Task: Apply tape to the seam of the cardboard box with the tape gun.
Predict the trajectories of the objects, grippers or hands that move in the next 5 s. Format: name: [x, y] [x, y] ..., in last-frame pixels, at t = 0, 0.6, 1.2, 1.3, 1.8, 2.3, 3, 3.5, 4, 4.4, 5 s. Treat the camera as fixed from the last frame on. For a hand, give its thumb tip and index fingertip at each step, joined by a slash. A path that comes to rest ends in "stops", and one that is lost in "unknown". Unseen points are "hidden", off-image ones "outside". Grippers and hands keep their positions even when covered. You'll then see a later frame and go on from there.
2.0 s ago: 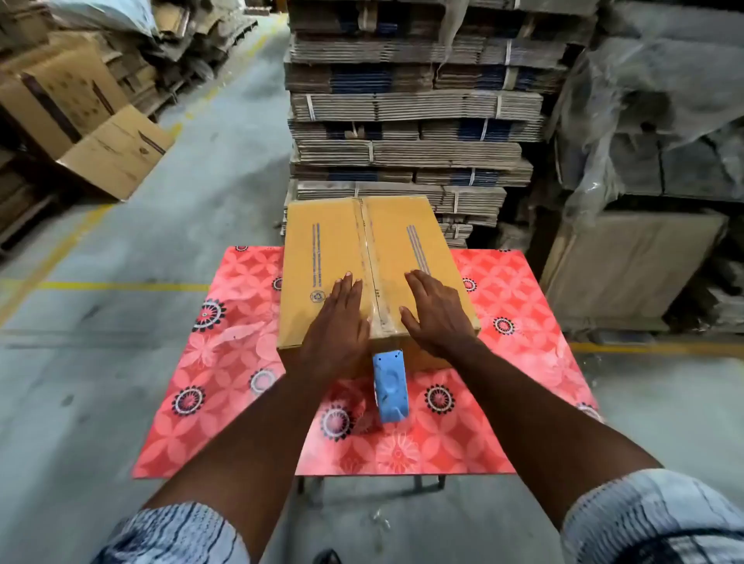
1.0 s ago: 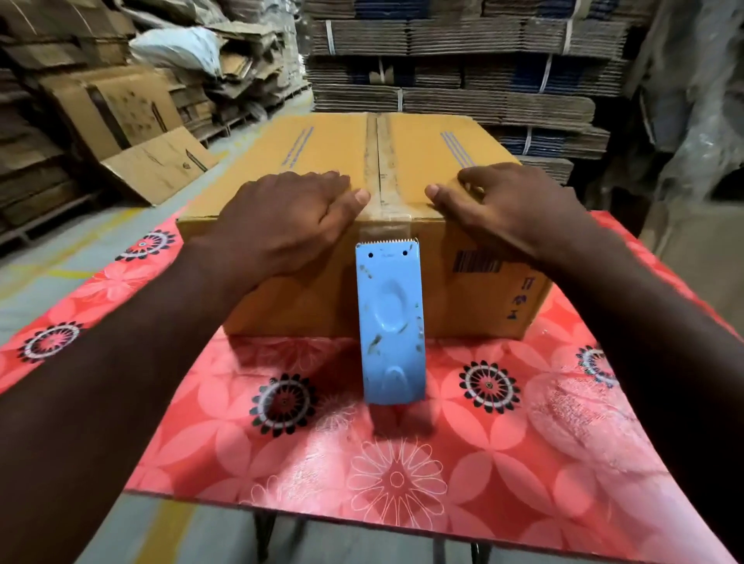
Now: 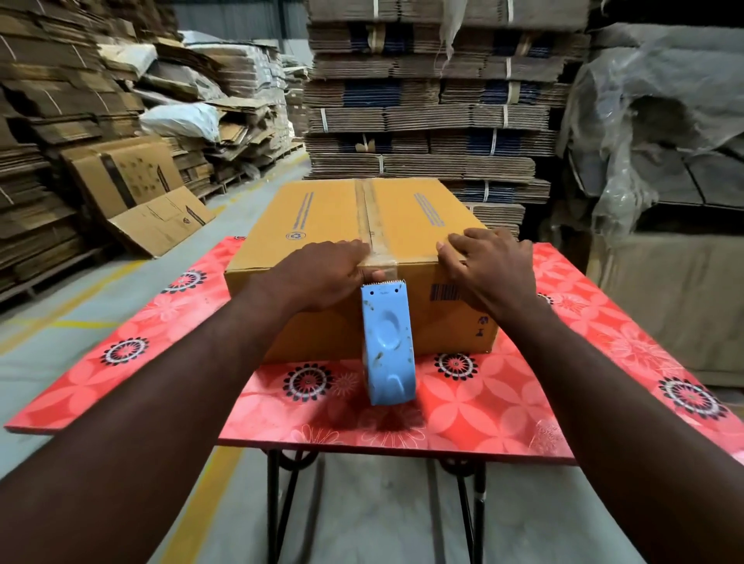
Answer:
blue tape gun with tape roll: [388, 342] [388, 342] [377, 347] [380, 345] [388, 346] [381, 348] [382, 373] [379, 363] [382, 372] [420, 385] [531, 385]
left hand: [373, 271]/[367, 255] [376, 272]/[363, 271] [382, 266]/[370, 253] [374, 270]/[366, 253] [354, 296]/[355, 255] [355, 278]/[359, 252] stops
right hand: [443, 244]/[454, 249] [453, 251]/[462, 247] [371, 309]/[391, 343] [363, 321]/[371, 350] [373, 324]/[369, 347] [365, 331]/[368, 361] [378, 351]/[383, 403] [373, 325]/[385, 357] [373, 330]/[390, 359] [400, 354]/[436, 391] [521, 397]/[554, 365]

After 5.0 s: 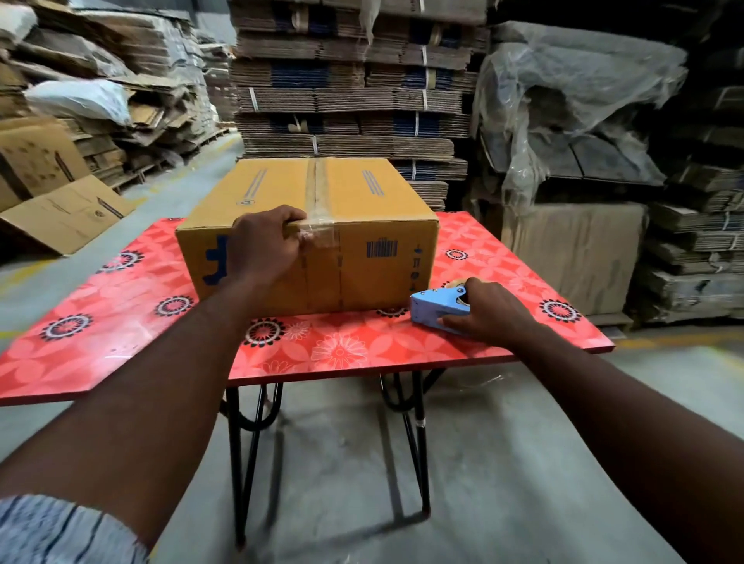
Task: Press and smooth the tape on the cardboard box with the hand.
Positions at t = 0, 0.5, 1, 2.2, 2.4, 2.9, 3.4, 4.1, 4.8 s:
blue tape gun with tape roll: [446, 308] [459, 304] [483, 291] stops
left hand: [305, 231]/[304, 212] [311, 231]/[310, 210] [307, 227]/[309, 210] [304, 242]/[308, 210] [303, 241]/[308, 211] [303, 248]/[307, 211] [314, 219]/[310, 212] [311, 251]/[309, 215] [318, 233]/[310, 217]
right hand: [441, 319]/[464, 294] [451, 312]/[478, 291] [328, 220]/[332, 200] [335, 254]/[328, 210] [329, 226]/[325, 208] [338, 242]/[328, 208] [327, 226]/[327, 210] [323, 245]/[326, 212] [330, 261]/[328, 215]

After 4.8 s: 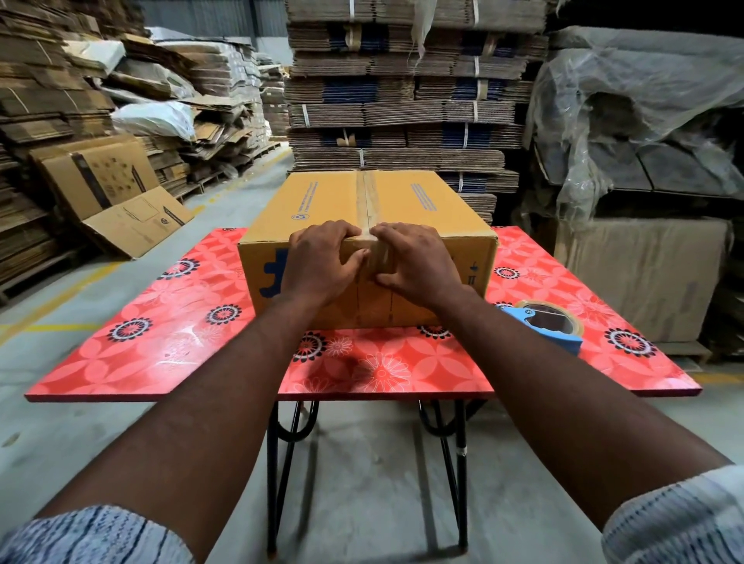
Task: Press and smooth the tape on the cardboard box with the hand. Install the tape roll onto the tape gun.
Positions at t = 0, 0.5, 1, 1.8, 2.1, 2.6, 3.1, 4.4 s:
blue tape gun with tape roll: [544, 324] [544, 324] [544, 324] [544, 324] [544, 324] [544, 324] [544, 324] [536, 342]
left hand: [365, 250]/[357, 233] [352, 266]/[356, 230] [356, 244]/[355, 229] [354, 257]/[358, 226] [357, 259]/[357, 226] [367, 262]/[358, 229] [363, 261]/[357, 228] [485, 355]/[480, 331]
right hand: [375, 279]/[375, 232] [377, 279]/[374, 232] [385, 255]/[380, 232] [384, 260]/[382, 230] [384, 262]/[386, 228] [380, 257]/[387, 231] [387, 265]/[390, 231] [511, 315]/[533, 309]

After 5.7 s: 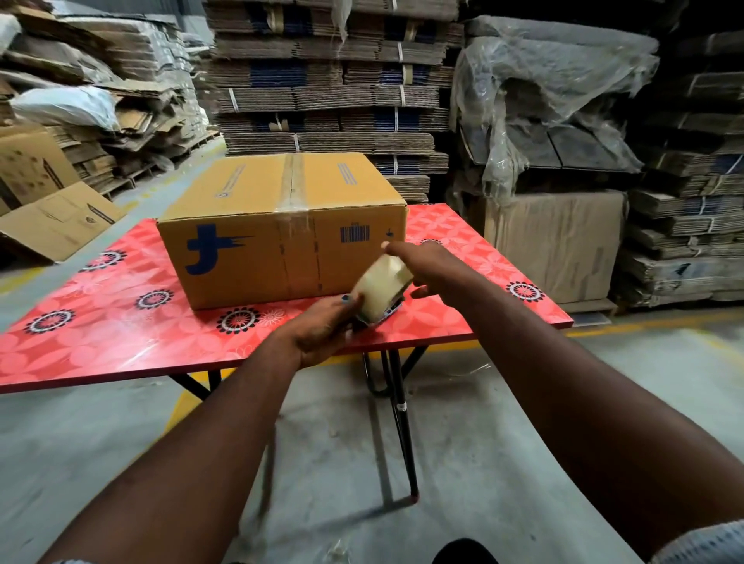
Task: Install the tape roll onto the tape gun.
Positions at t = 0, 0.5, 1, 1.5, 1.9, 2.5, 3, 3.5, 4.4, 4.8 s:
blue tape gun with tape roll: [381, 292] [340, 294] [312, 298] [324, 298] [347, 307] [353, 309] [353, 310] [351, 311] [328, 299] [337, 302]
left hand: [366, 297]/[378, 307] [310, 288]/[326, 303] [269, 279]/[278, 291] [342, 290]/[324, 251] [344, 313]/[349, 282] [356, 323]/[342, 293] [354, 325]/[341, 286] [356, 327]/[340, 285] [331, 274]/[326, 263] [337, 270]/[335, 259]
right hand: [385, 246]/[395, 261] [343, 266]/[361, 290] [364, 290]/[346, 283] [365, 296]/[367, 307] [364, 298]/[364, 301] [371, 307]/[373, 303] [374, 308]/[378, 307] [388, 311]/[391, 309] [395, 310]/[392, 311] [407, 299]/[395, 293]

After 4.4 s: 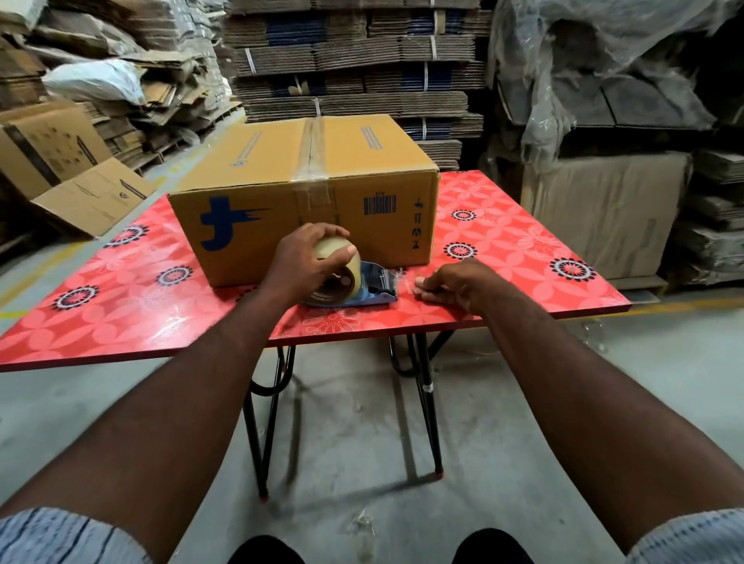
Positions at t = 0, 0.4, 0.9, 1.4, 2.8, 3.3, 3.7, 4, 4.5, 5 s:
blue tape gun with tape roll: [348, 279] [358, 282] [363, 283] [343, 279] [329, 271] [322, 272] [321, 274] [321, 274] [325, 278] [325, 280]
left hand: [353, 249]/[347, 237] [359, 245]/[357, 233] [361, 252]/[356, 240] [346, 247]/[347, 237] [374, 301]/[384, 292] [359, 314]/[365, 301] [362, 310]/[358, 298] [370, 311]/[363, 306] [369, 315]/[368, 317] [366, 311]/[368, 317]
right hand: [422, 289]/[419, 290] [436, 277]/[422, 271] [414, 284]/[411, 283] [414, 288]/[409, 291] [400, 281]/[396, 294] [391, 324]/[375, 291] [376, 315]/[375, 300] [378, 308]/[379, 302] [389, 311]/[384, 311] [386, 307]/[381, 303]

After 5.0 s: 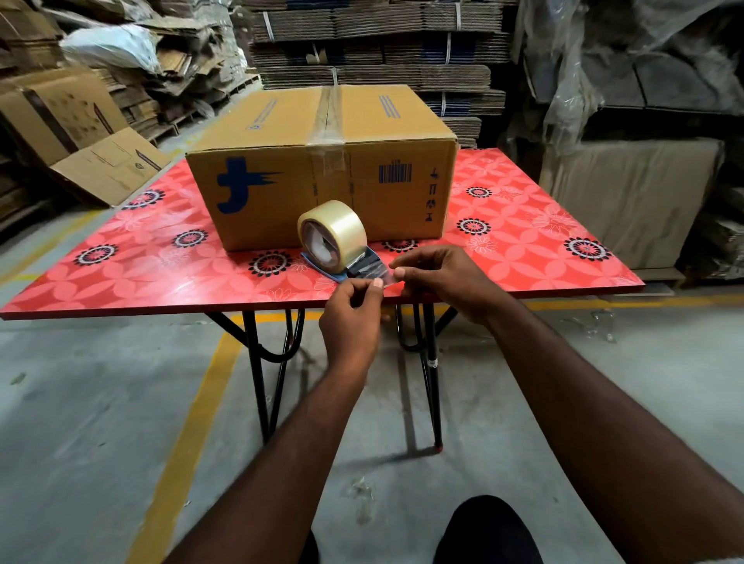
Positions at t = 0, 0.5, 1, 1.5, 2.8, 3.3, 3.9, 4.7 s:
blue tape gun with tape roll: [338, 244] [338, 245] [338, 244] [338, 245] [339, 245] [339, 246] [365, 239] [512, 235]
left hand: [377, 276]/[379, 283] [365, 278]/[360, 287] [385, 278]/[389, 284] [386, 279]/[391, 284] [386, 288]/[399, 294] [324, 265]/[290, 225] [351, 264]/[330, 225] [495, 261]/[469, 230]
right hand: [397, 273]/[392, 270] [396, 274]/[395, 265] [400, 275]/[395, 265] [397, 281]/[395, 267] [398, 277]/[394, 270] [364, 272]/[384, 242] [390, 281]/[396, 243] [553, 268]/[528, 235]

